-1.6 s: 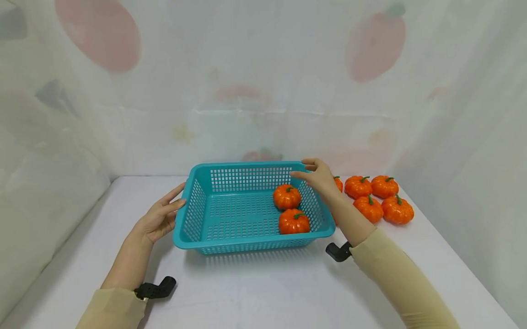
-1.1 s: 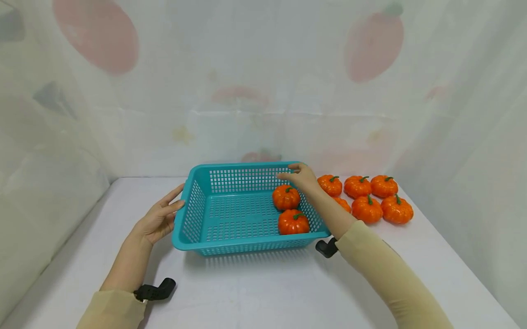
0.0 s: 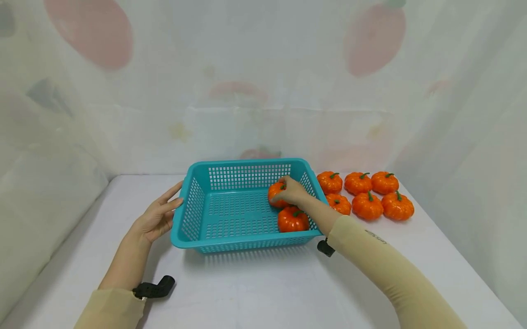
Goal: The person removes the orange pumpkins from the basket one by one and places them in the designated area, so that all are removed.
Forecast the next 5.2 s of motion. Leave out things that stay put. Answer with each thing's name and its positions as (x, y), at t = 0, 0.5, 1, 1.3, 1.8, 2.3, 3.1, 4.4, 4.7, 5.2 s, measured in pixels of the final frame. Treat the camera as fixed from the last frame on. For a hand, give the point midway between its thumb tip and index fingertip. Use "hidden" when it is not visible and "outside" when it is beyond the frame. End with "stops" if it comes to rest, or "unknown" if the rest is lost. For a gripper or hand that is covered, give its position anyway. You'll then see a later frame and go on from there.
small orange pumpkin: (280, 195) (279, 193) (278, 188) (280, 180) (291, 170) (299, 179) (337, 188) (351, 235) (349, 240) (349, 240)
right hand: (269, 190) (269, 189) (270, 182) (274, 174) (287, 164) (294, 175) (335, 182) (347, 234) stops

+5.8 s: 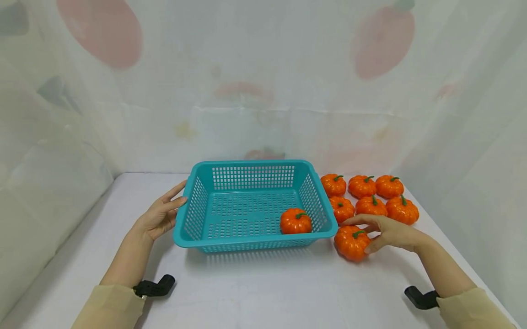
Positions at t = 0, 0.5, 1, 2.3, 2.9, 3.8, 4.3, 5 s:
right hand: (350, 238) (352, 235) (351, 227) (324, 193) (296, 196) (281, 204) (278, 221) (281, 223)

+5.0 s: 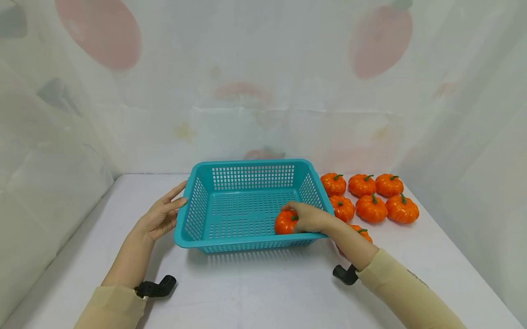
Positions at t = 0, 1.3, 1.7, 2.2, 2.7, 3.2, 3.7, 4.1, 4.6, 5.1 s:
small orange pumpkin: (289, 223) (299, 190) (326, 186) (356, 190) (381, 205) (393, 206) (393, 219) (390, 233) (387, 237) (387, 239)
right hand: (281, 223) (293, 187) (321, 182) (353, 186) (380, 199) (390, 201) (388, 216) (386, 230) (384, 235) (382, 236)

